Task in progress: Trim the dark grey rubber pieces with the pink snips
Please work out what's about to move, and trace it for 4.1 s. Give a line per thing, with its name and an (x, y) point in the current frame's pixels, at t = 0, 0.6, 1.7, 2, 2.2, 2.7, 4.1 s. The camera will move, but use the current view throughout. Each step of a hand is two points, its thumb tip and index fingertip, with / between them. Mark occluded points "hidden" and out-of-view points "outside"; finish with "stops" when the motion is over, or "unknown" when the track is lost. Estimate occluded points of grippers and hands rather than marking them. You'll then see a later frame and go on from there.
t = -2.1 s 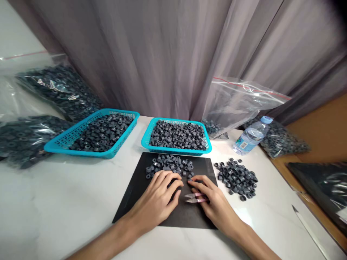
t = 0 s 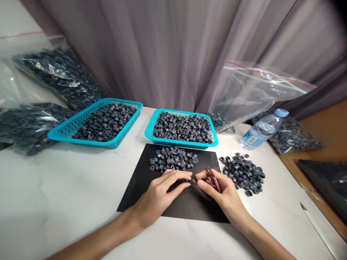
pink snips: (214, 180) (212, 182) (213, 181) (211, 184) (209, 187) (211, 184) (213, 182)
dark grey rubber piece: (195, 178) (198, 180) (200, 186) (199, 190) (197, 194) (196, 187) (195, 183)
dark grey rubber piece: (188, 181) (188, 179) (192, 185) (192, 189) (190, 194) (189, 186) hidden
left hand: (185, 186)/(192, 179) (188, 184)/(191, 174) (193, 191)/(201, 183) (197, 196)/(198, 192) (199, 199)/(196, 196) (193, 190)/(196, 188) (194, 184)/(196, 182)
right hand: (199, 182)/(197, 179) (198, 184)/(194, 175) (203, 180)/(204, 198) (200, 181)/(204, 200) (197, 185)/(202, 200) (201, 183)/(203, 194) (201, 184)/(198, 181)

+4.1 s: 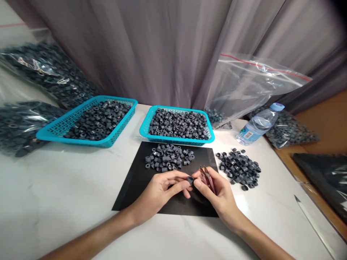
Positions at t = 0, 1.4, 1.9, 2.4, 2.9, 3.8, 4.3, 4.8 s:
pink snips: (208, 179) (198, 166) (191, 164) (192, 166) (194, 169) (193, 172) (188, 179) (189, 177)
dark grey rubber piece: (190, 181) (188, 164) hidden hidden hidden hidden hidden hidden
left hand: (189, 181)/(192, 180) (189, 166)/(190, 165) (266, 50)/(259, 55) (243, 74)/(243, 77) (198, 121)/(196, 121) (192, 124)/(191, 124) (184, 120)/(187, 124) (189, 131)/(189, 130)
right hand: (196, 181)/(194, 178) (195, 164)/(187, 168) (189, 163)/(184, 171) (191, 166)/(189, 176) (190, 170)/(192, 181) (190, 173)/(192, 184) (186, 180)/(186, 185) (187, 178)/(188, 186)

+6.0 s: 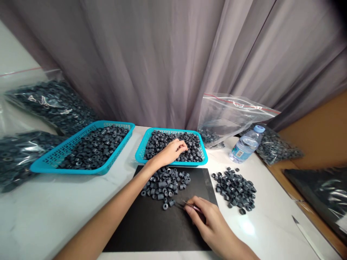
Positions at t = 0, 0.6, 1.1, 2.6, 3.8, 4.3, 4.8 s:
left hand: (187, 147)/(188, 151) (189, 155)/(190, 146) (185, 153)/(184, 152) (185, 149)/(181, 149) (176, 139)/(181, 139) (175, 134)/(175, 133) (172, 129)/(173, 130)

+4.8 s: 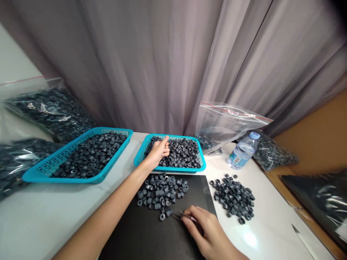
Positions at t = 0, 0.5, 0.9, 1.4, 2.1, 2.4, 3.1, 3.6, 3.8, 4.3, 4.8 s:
pink snips: (188, 217) (194, 212) (212, 211) (210, 209) (210, 211) (209, 209) (208, 210) (209, 209) (211, 208) (211, 208) (213, 210)
handful of dark grey rubber pieces: hidden (172, 171) (186, 215) (186, 217) (187, 223) (184, 223) hidden hidden hidden (187, 219) (189, 220)
left hand: (171, 136)/(172, 136) (181, 158)/(175, 166) (196, 197)/(195, 203) (195, 196)/(199, 199) (197, 200)/(198, 207) (197, 200)/(196, 203) (199, 202)/(196, 216) (197, 199)/(195, 218) (199, 200)/(197, 218) (198, 201)/(200, 217) (194, 193)/(197, 214)
right hand: (185, 218)/(184, 224) (190, 212)/(194, 224) (200, 212)/(201, 213) (198, 209)/(197, 206) (199, 208)/(198, 208) (200, 209)/(198, 204) (199, 209)/(200, 211) (197, 209)/(196, 205) (197, 209)/(195, 204) (197, 212)/(195, 203) (199, 209)/(195, 203)

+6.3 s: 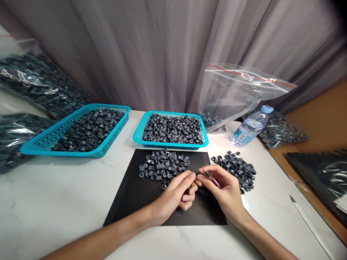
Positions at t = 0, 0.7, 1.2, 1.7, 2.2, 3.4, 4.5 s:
pink snips: (211, 178) (213, 179) (217, 171) (210, 174) (213, 171) (208, 171) (256, 63)
handful of dark grey rubber pieces: (187, 192) (184, 193) (185, 192) (186, 190) (187, 188) (187, 186) (181, 189)
dark grey rubber piece: (197, 176) (198, 174) (202, 171) (199, 172) (199, 170) (197, 174) (243, 60)
left hand: (198, 174)/(193, 185) (196, 173)/(193, 182) (197, 173)/(200, 183) (200, 177)/(199, 190) (196, 171)/(199, 188) (198, 171)/(190, 189) (197, 177)/(191, 182)
right hand: (199, 177)/(199, 172) (201, 179)/(201, 173) (204, 170)/(203, 168) (199, 174)/(199, 174) (204, 170)/(201, 170) (200, 171)/(200, 177) (245, 65)/(245, 65)

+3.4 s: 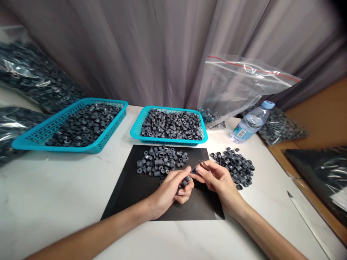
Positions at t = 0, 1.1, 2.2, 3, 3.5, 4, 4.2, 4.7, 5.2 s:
pink snips: (207, 168) (259, 55) (206, 174) (213, 171) (215, 168) (205, 187) (203, 188) (208, 170) (208, 166)
handful of dark grey rubber pieces: (184, 182) (178, 185) (181, 183) (184, 187) (183, 187) (185, 192) stops
dark grey rubber piece: (195, 170) (245, 50) hidden hidden hidden hidden hidden hidden hidden
dark grey rubber piece: hidden hidden (193, 176) (197, 174) (201, 170) (200, 172) (200, 172) (199, 174) (203, 172)
left hand: (196, 167)/(187, 185) (195, 173)/(189, 178) (197, 176)/(194, 171) (198, 170)/(199, 177) (195, 167)/(201, 176) (195, 164)/(204, 188) (195, 163)/(204, 195) (194, 163)/(208, 189) (194, 164)/(209, 187)
right hand: (198, 167)/(198, 173) (247, 56)/(247, 56) (197, 177)/(194, 176) (200, 173)/(198, 172) (204, 170)/(202, 170) (194, 190)/(188, 185) (192, 193)/(187, 187) (201, 174)/(201, 178) (205, 169)/(209, 178)

